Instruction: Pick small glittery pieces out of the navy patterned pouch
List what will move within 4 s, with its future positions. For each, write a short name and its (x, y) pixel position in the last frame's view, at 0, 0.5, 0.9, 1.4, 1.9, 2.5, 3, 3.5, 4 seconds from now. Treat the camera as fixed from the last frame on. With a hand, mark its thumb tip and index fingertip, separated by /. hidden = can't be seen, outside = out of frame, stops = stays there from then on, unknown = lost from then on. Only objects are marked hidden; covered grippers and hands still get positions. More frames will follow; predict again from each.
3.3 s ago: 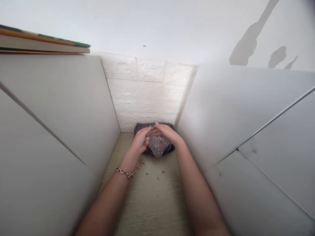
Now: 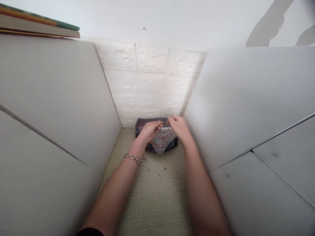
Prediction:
tiny glittery beads on a thin strand: (164, 123) (160, 120) (159, 122) (159, 120) (159, 120) (158, 121) stops
left hand: (161, 122)/(164, 123) (156, 122)/(158, 123) (157, 123)/(157, 125) (157, 121)/(158, 124) (157, 121)/(154, 126) (158, 122)/(155, 127) (158, 122)/(154, 128) (159, 124)/(156, 129) (153, 122)/(157, 123)
right hand: (171, 120)/(168, 125) (166, 117)/(163, 120) (162, 119)/(160, 119) (163, 121)/(161, 122) (162, 123)/(161, 123) (162, 123)/(161, 123) (161, 123)/(158, 124) (160, 125)/(158, 126) (160, 121)/(160, 128)

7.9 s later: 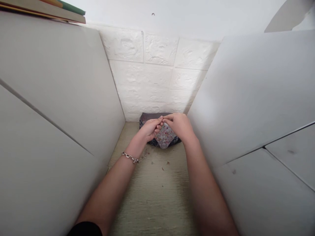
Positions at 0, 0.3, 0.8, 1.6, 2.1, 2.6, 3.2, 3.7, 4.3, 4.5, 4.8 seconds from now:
left hand: (164, 117)/(164, 122) (164, 118)/(161, 125) (158, 120)/(162, 116) (158, 114)/(160, 117) (161, 117)/(163, 116) (162, 117)/(165, 117) (164, 117)/(166, 119) (164, 117)/(166, 120) (165, 117)/(165, 120) (165, 116)/(163, 123) (164, 115)/(161, 124)
right hand: (164, 119)/(162, 122) (164, 121)/(164, 124) (172, 114)/(170, 116) (168, 117)/(167, 121) (170, 117)/(174, 122) (170, 118)/(173, 122) (170, 118)/(172, 123) (169, 118)/(171, 124) (167, 119)/(166, 125) (165, 120)/(166, 126) (163, 120)/(162, 122)

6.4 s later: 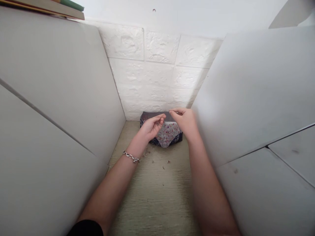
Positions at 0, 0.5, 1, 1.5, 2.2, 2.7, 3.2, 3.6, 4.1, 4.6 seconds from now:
left hand: (162, 119)/(164, 115) (162, 115)/(164, 117) (161, 114)/(164, 119) (162, 114)/(164, 120) (163, 114)/(166, 118) (163, 115)/(165, 118) (164, 114)/(165, 118) (165, 115)/(165, 120) (164, 115)/(162, 123) (159, 116)/(163, 116)
right hand: (172, 112)/(169, 112) (168, 117)/(166, 117) (169, 117)/(168, 118) (169, 117)/(167, 119) (168, 118)/(169, 120) (168, 118)/(169, 120) (167, 118)/(168, 121) (166, 118)/(167, 122) (165, 118)/(164, 121) (171, 113)/(170, 115)

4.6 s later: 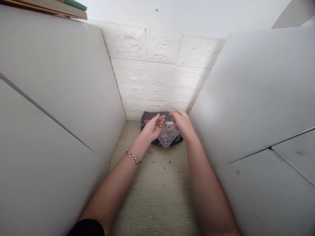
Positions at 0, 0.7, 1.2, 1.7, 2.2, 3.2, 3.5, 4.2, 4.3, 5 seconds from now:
right hand: (172, 113)/(171, 115) (181, 106)/(178, 107) (170, 115)/(168, 116) (169, 116)/(167, 118) (169, 118)/(167, 120) stops

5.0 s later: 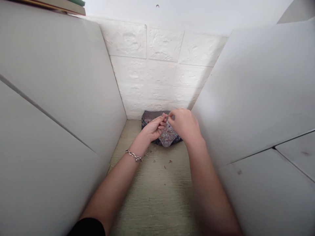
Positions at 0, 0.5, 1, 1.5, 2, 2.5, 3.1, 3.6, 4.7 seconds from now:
left hand: (165, 115)/(167, 117) (165, 115)/(166, 117) (166, 116)/(167, 117) (166, 115)/(166, 118) (165, 114)/(164, 119) (160, 120)/(161, 113) (161, 117)/(164, 115) (164, 117)/(166, 116) (164, 114)/(167, 117)
right hand: (171, 117)/(170, 120) (171, 117)/(170, 120) (171, 117)/(170, 120) (168, 117)/(167, 120) (170, 116)/(169, 122) (180, 107)/(178, 110) (176, 107)/(174, 109) (170, 115)/(168, 116) (169, 115)/(166, 117)

